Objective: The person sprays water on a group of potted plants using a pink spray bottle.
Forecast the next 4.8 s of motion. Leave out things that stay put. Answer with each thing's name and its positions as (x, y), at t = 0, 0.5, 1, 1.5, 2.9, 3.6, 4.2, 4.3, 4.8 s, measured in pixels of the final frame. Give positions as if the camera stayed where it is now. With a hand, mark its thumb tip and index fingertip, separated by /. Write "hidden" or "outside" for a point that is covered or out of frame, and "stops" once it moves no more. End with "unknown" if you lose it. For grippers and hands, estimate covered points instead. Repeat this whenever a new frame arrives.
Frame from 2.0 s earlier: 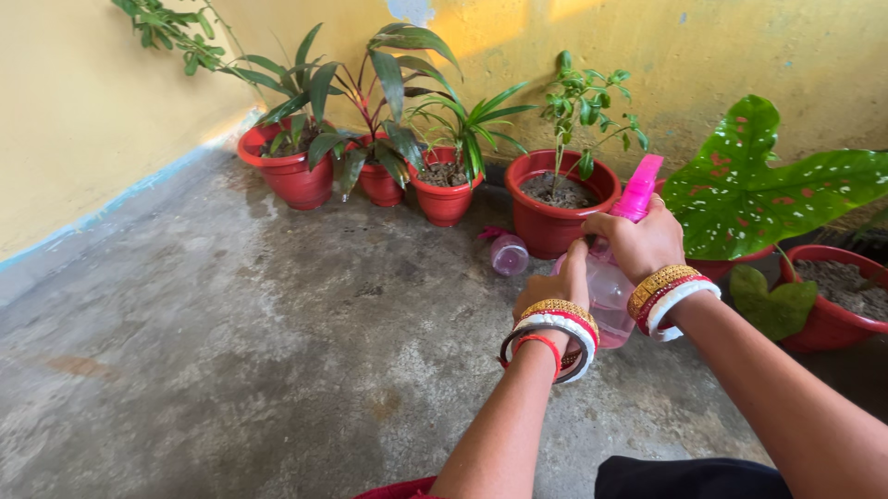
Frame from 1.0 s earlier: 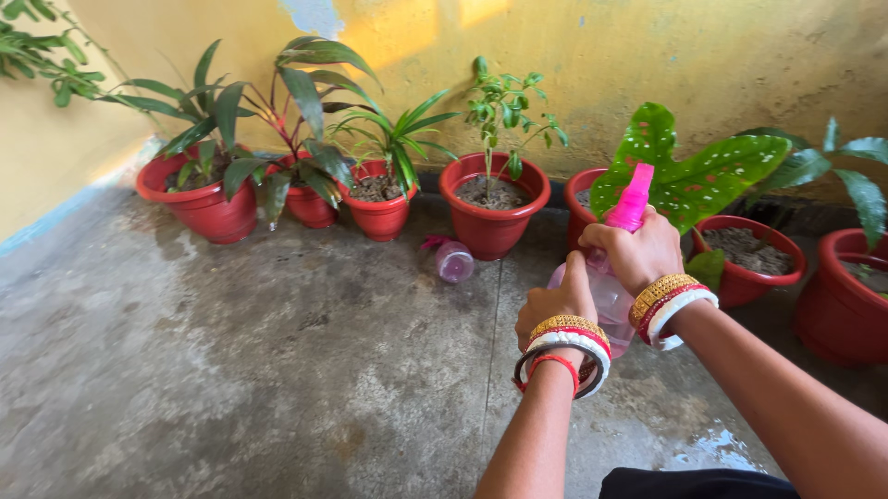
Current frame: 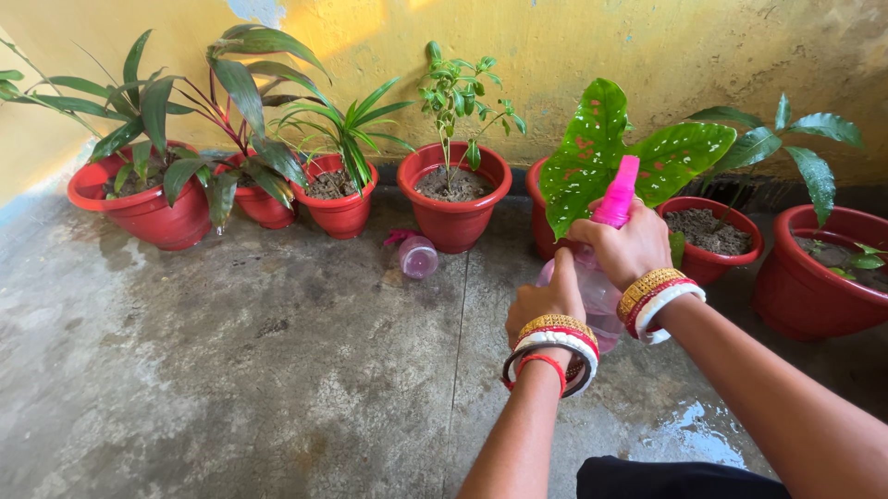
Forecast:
pink spray bottle: (595, 256) (628, 261) (670, 269) (675, 267) (731, 276) (732, 277) (740, 277) stops
left hand: (566, 246)/(545, 302) (598, 250)/(576, 309) (640, 254)/(609, 311) (648, 250)/(616, 311) (704, 257)/(659, 312) (705, 257)/(659, 313) (713, 256)/(665, 311) (712, 259)/(667, 311) (719, 255)/(670, 312)
right hand: (575, 230)/(593, 221) (608, 236)/(625, 234) (646, 242)/(661, 235) (657, 236)/(685, 227) (715, 243)/(739, 238) (716, 242)/(742, 235) (724, 243)/(741, 252) stops

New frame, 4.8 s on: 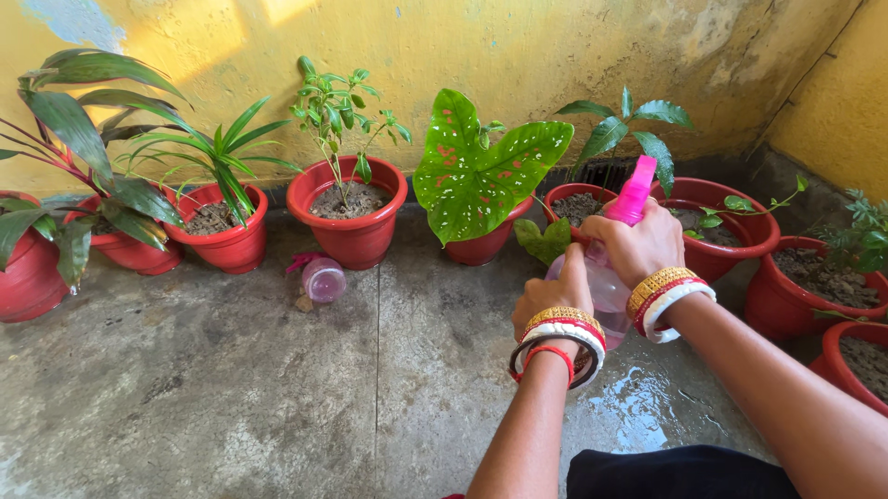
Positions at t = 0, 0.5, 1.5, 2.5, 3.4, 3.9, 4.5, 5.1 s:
pink spray bottle: (606, 255) (608, 252) (655, 269) (687, 276) (806, 301) (852, 323) outside (829, 331)
left hand: (578, 239)/(554, 297) (577, 238)/(554, 295) (627, 255)/(597, 310) (670, 269)/(628, 300) (792, 294)/(728, 313) (836, 315)/(779, 326) (883, 348)/(807, 340) (811, 312)/(779, 352)
right hand: (582, 231)/(598, 234) (588, 224)/(608, 229) (636, 243)/(665, 241) (676, 239)/(726, 231) (807, 263)/(850, 271) (861, 281)/outside outside (828, 293)/(874, 290)

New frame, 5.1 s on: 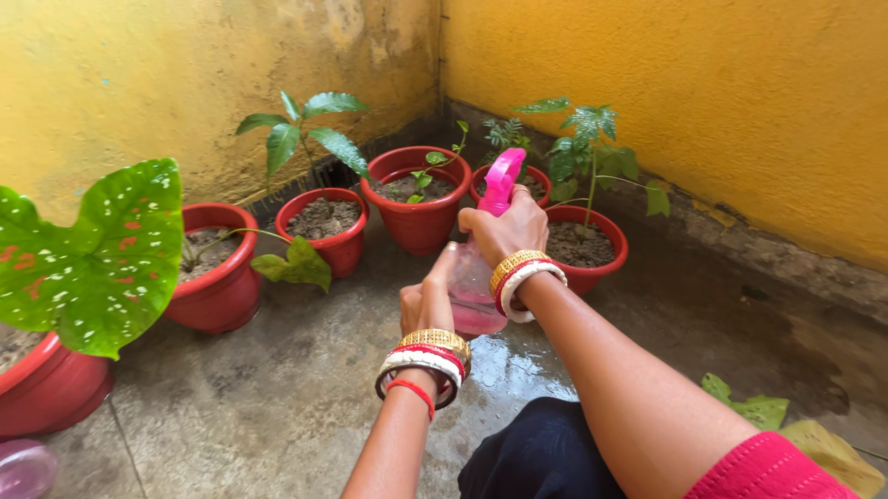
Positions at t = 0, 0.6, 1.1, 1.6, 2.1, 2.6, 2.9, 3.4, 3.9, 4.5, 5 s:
pink spray bottle: (481, 247) (398, 253) (360, 258) (312, 279) (277, 298) (231, 318) (192, 336) (142, 371) (83, 410) (12, 461) (19, 458)
left hand: (452, 244)/(468, 278) (363, 248)/(391, 296) (326, 261)/(352, 310) (268, 285)/(305, 336) (233, 306)/(263, 355) (184, 330)/(225, 378) (146, 352)/(190, 402) (88, 395)/(131, 452) (23, 442)/(80, 496) outside outside
right hand: (466, 219)/(496, 199) (362, 234)/(397, 198) (324, 234)/(350, 220) (276, 258)/(311, 242) (237, 274)/(262, 241) (187, 295)/(217, 271) (139, 321)/(168, 280) (72, 360)/(111, 307) (12, 404)/(59, 360) outside outside

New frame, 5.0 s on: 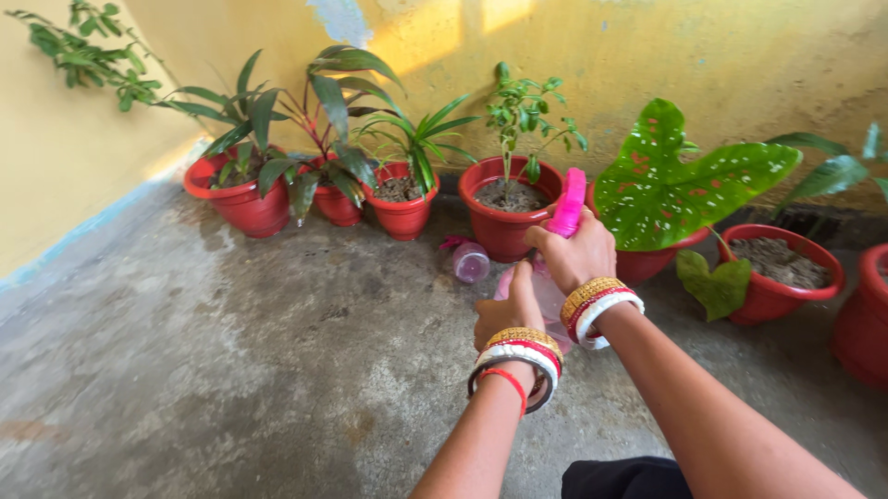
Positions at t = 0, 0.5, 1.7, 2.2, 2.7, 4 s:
pink spray bottle: (548, 265) (516, 271) (483, 264) (468, 268) (461, 267) (452, 266)
left hand: (528, 261)/(499, 310) (497, 274)/(470, 321) (461, 261)/(437, 314) (445, 267)/(423, 317) (437, 266)/(419, 321) (427, 265)/(410, 319)
right hand: (532, 235)/(554, 218) (501, 248)/(514, 239) (468, 236)/(476, 241) (449, 242)/(461, 231) (439, 239)/(457, 222) (434, 239)/(452, 234)

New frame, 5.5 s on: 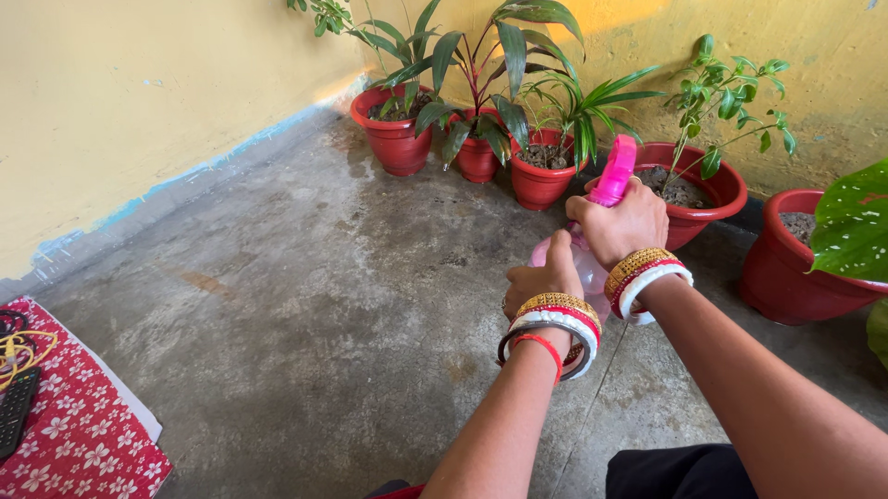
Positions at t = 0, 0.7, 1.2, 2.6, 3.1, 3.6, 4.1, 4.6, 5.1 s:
pink spray bottle: (587, 238) (555, 239) (536, 235) (525, 235) (550, 236) (581, 234) (634, 240) (668, 242) (718, 255)
left hand: (568, 231)/(529, 283) (535, 234)/(501, 286) (513, 230)/(482, 284) (503, 232)/(474, 285) (530, 231)/(491, 282) (556, 227)/(519, 277) (608, 229)/(570, 277) (647, 231)/(595, 281) (692, 239)/(629, 285)
right hand: (575, 209)/(595, 196) (543, 210)/(565, 203) (519, 204)/(540, 193) (509, 206)/(529, 192) (534, 204)/(558, 184) (570, 203)/(594, 190) (626, 207)/(656, 204) (662, 209)/(695, 208) (710, 214)/(743, 204)

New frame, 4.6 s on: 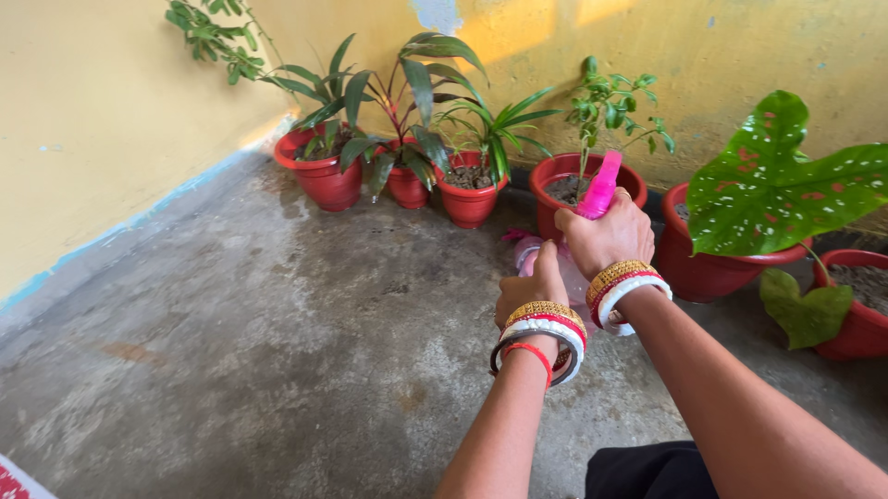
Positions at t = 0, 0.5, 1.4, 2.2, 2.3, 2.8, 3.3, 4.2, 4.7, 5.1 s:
pink spray bottle: (574, 247) (617, 253) (667, 256) (696, 264) (704, 269) (744, 280) (798, 249) outside outside outside
left hand: (553, 239)/(521, 291) (591, 242)/(551, 290) (647, 243)/(612, 293) (670, 250)/(630, 303) (677, 254)/(641, 308) (716, 261)/(667, 312) (766, 230)/(716, 293) outside/(863, 330) outside/(823, 339) (851, 304)/(812, 357)
right hand: (561, 218)/(592, 213) (602, 218)/(631, 204) (656, 221)/(691, 209) (683, 227)/(718, 218) (688, 233)/(725, 226) (738, 239)/(772, 236) (769, 208)/(822, 191) outside outside outside

